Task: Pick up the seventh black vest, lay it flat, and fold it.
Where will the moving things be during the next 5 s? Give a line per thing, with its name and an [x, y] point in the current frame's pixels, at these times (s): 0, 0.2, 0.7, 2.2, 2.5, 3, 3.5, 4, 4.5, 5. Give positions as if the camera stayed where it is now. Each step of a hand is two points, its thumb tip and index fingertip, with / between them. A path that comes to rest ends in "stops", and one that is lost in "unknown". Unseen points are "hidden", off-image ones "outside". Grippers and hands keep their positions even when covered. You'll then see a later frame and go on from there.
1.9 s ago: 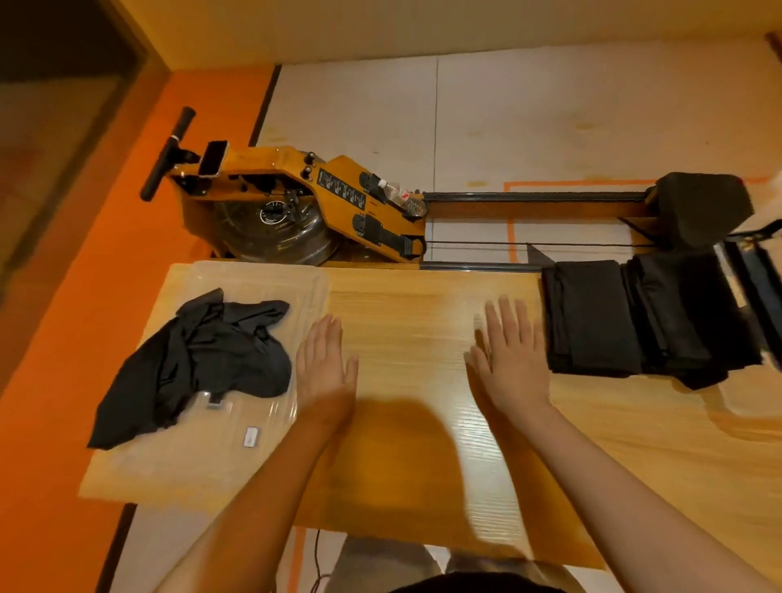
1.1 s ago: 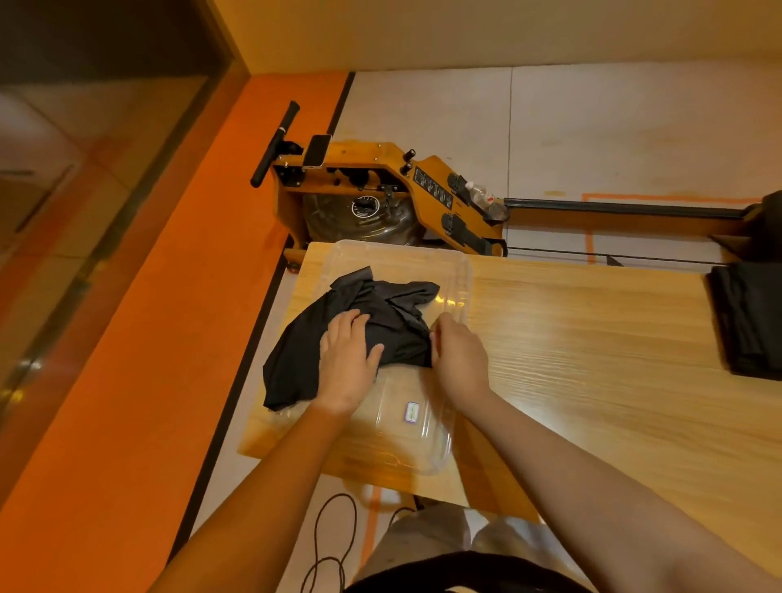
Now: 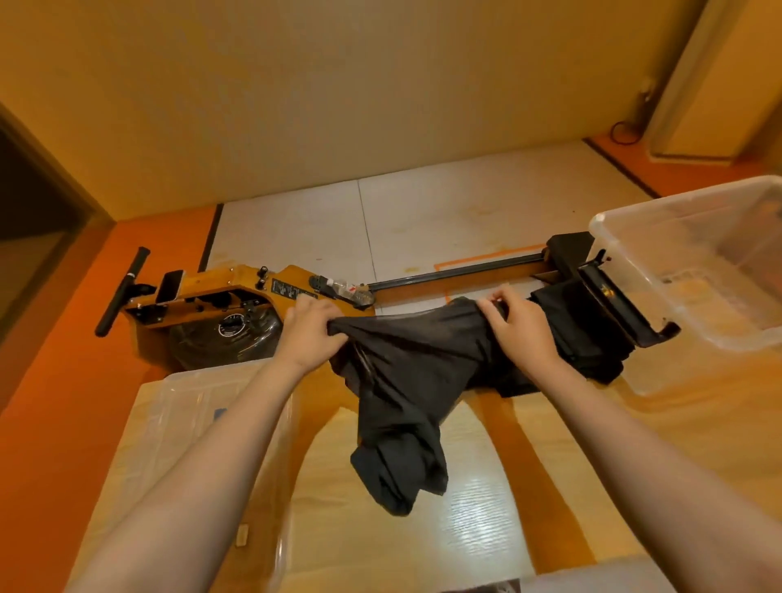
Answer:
black sleeveless vest: [409, 379] [394, 327] [379, 150] [359, 419] [348, 457] [315, 475] [259, 457] [245, 445] [273, 336] [377, 341]
left hand: [347, 327]/[346, 325] [308, 264]/[309, 278] [190, 32]/[188, 40] [234, 477]/[248, 506] [209, 534]/[191, 528] [161, 530]/[153, 530] [108, 457]/[106, 452] [70, 374]/[69, 387] outside outside
right hand: [479, 300]/[485, 303] [451, 241]/[465, 249] outside/[445, 11] [358, 403]/[358, 400] [327, 477]/[344, 475] [297, 420]/[292, 405] [262, 363]/[272, 365] [298, 285]/[289, 287] outside outside

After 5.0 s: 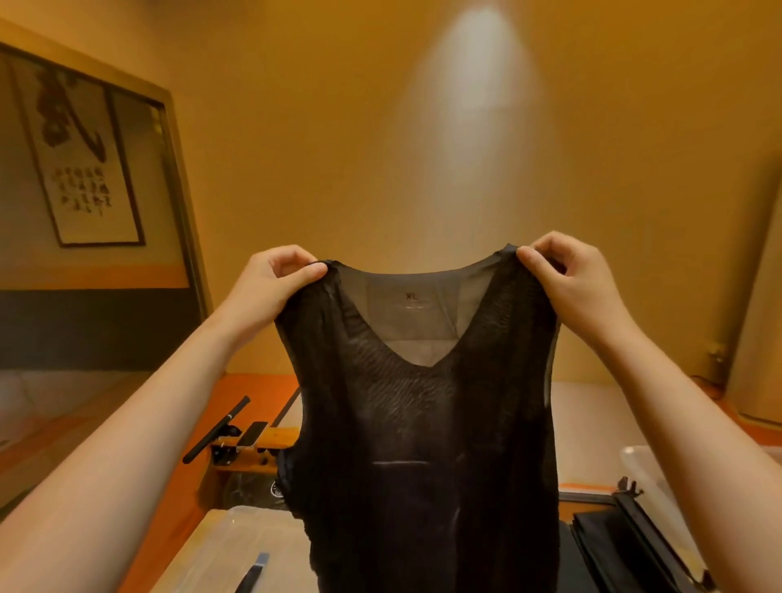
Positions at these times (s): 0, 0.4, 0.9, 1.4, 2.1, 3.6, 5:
black sleeveless vest: [425, 446] [436, 419] [447, 398] [457, 433] [435, 502] outside outside
left hand: [325, 263]/[327, 273] [355, 254]/[356, 267] [357, 219]/[359, 237] [340, 229]/[345, 246] [381, 385]/[370, 399] [405, 580]/[393, 551] outside
right hand: [519, 246]/[517, 264] [523, 251]/[514, 262] [546, 220]/[538, 233] [594, 218]/[586, 231] [482, 375]/[488, 388] [445, 579]/[457, 561] outside

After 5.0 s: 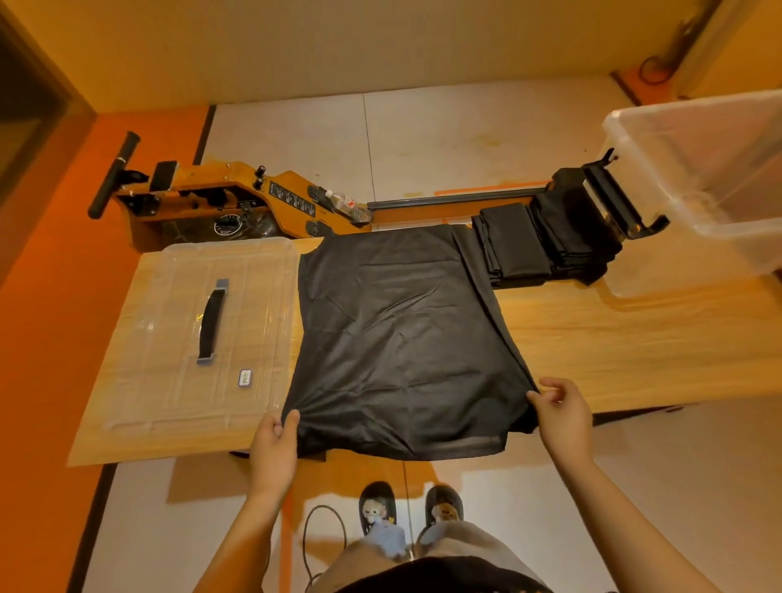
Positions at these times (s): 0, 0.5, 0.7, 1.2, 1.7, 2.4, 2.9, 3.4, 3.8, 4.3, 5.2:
black sleeveless vest: [401, 345] [407, 360] [408, 365] [409, 369] [398, 322] [373, 39] [366, 37] [389, 316] [393, 335] [376, 316] [410, 411]
left hand: [295, 411]/[285, 435] [280, 428]/[288, 445] [289, 446]/[285, 445] [269, 463]/[274, 463] [228, 389]/[234, 385] outside [58, 7]/[83, 20] [235, 373]/[235, 369] [259, 431]/[256, 392] [221, 382]/[225, 373] [208, 513]/[216, 508]
right hand: [532, 393]/[538, 386] [542, 394]/[551, 391] [524, 432]/[541, 404] [560, 425]/[559, 421] [550, 343]/[546, 327] outside outside [544, 322]/[539, 315] [552, 380]/[531, 345] [551, 342]/[540, 341] [624, 427]/[611, 431]

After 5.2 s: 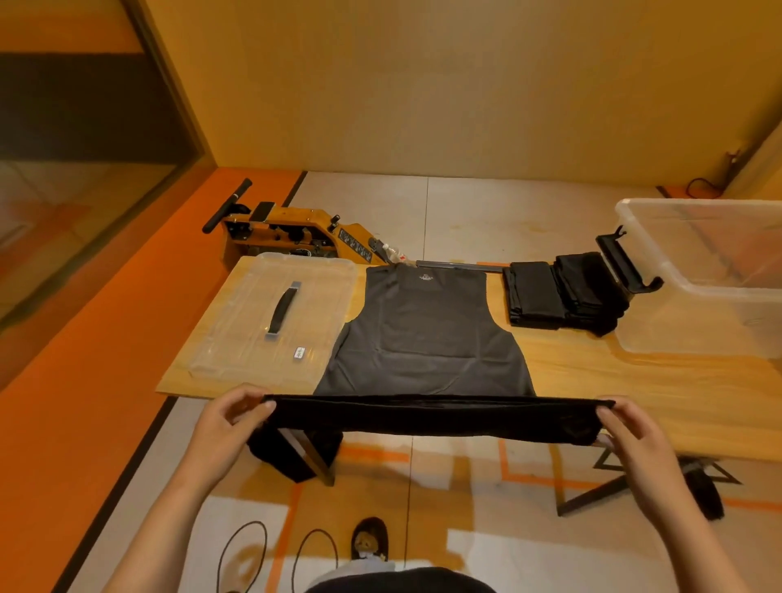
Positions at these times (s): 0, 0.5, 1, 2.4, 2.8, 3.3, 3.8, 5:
black sleeveless vest: [428, 361] [442, 372] [432, 337] [427, 337] [427, 343] [425, 354] [413, 290] [408, 329]
left hand: [272, 405]/[278, 404] [292, 394]/[295, 400] [318, 305]/[324, 307] [339, 407]/[347, 382] [358, 426]/[356, 380] [332, 412]/[344, 392] [276, 230]/[281, 226] [402, 351]/[400, 314]
right hand: [590, 404]/[581, 408] [605, 398]/[590, 409] [544, 298]/[542, 306] [540, 381]/[543, 387] [477, 427]/[503, 375] [527, 434]/[518, 408] [523, 247]/[517, 243] [442, 384]/[456, 380]

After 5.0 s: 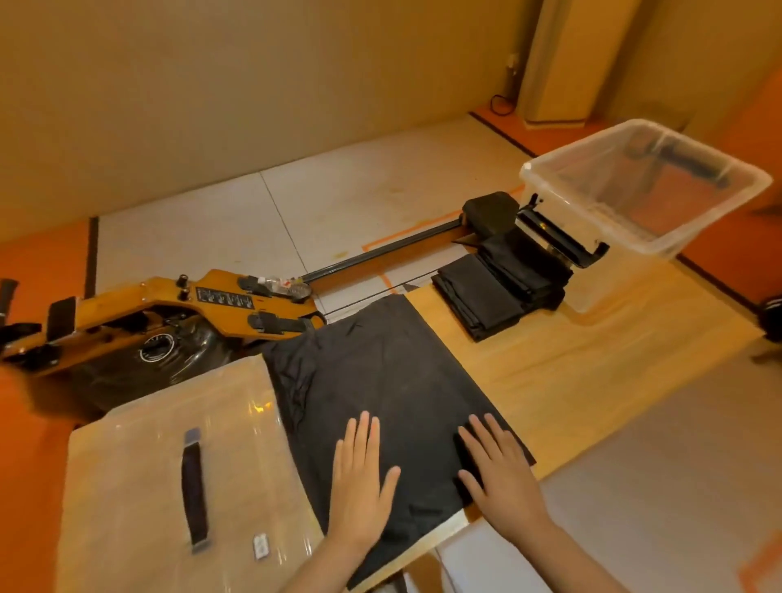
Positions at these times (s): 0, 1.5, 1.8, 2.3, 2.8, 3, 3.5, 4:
black sleeveless vest: [385, 422] [453, 454] [446, 452] [398, 415] [404, 419] [410, 421] [410, 413] [423, 428]
left hand: [395, 457]/[369, 414] outside/[415, 579] [364, 571]/[384, 562] [304, 405]/[297, 404] [305, 386]/[296, 376] [359, 406]/[333, 392] [381, 411]/[362, 374] [435, 582]/[443, 488]
right hand: [463, 471]/[464, 445] [572, 451]/[569, 456] [553, 434]/[548, 439] [445, 357]/[447, 329] [465, 405]/[476, 377] [460, 399]/[459, 370] [473, 445]/[469, 423] [515, 528]/[480, 459]

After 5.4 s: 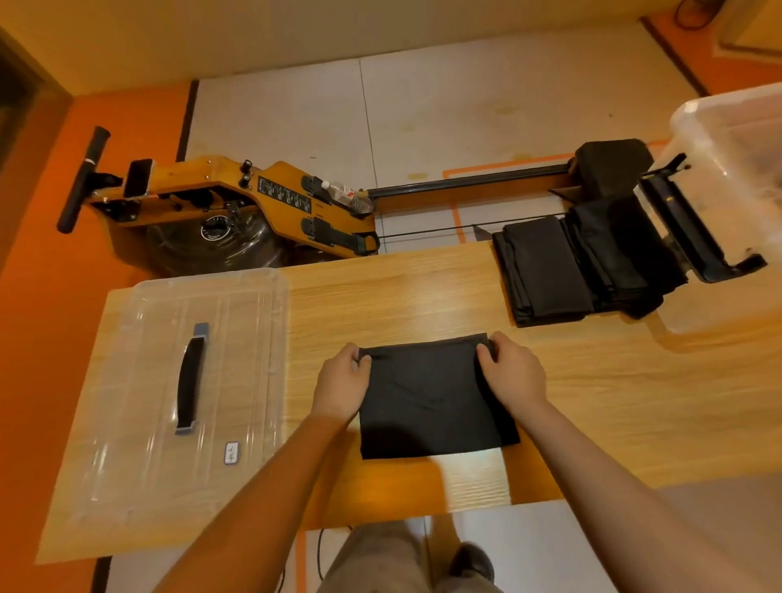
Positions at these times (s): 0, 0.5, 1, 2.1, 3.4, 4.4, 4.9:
black sleeveless vest: [430, 397] [431, 394] [420, 416] [415, 468] [398, 423] [401, 436] [404, 393]
left hand: [365, 355]/[361, 371] [408, 400]/[402, 357] [418, 459]/[386, 408] [365, 534]/[384, 506] [405, 427]/[395, 391] [393, 419]/[389, 389] [398, 386]/[393, 369]
right hand: [481, 342]/[487, 346] [435, 416]/[440, 377] [439, 434]/[434, 391] [482, 535]/[465, 507] [412, 426]/[407, 393] [420, 417]/[413, 385] [426, 372]/[428, 353]

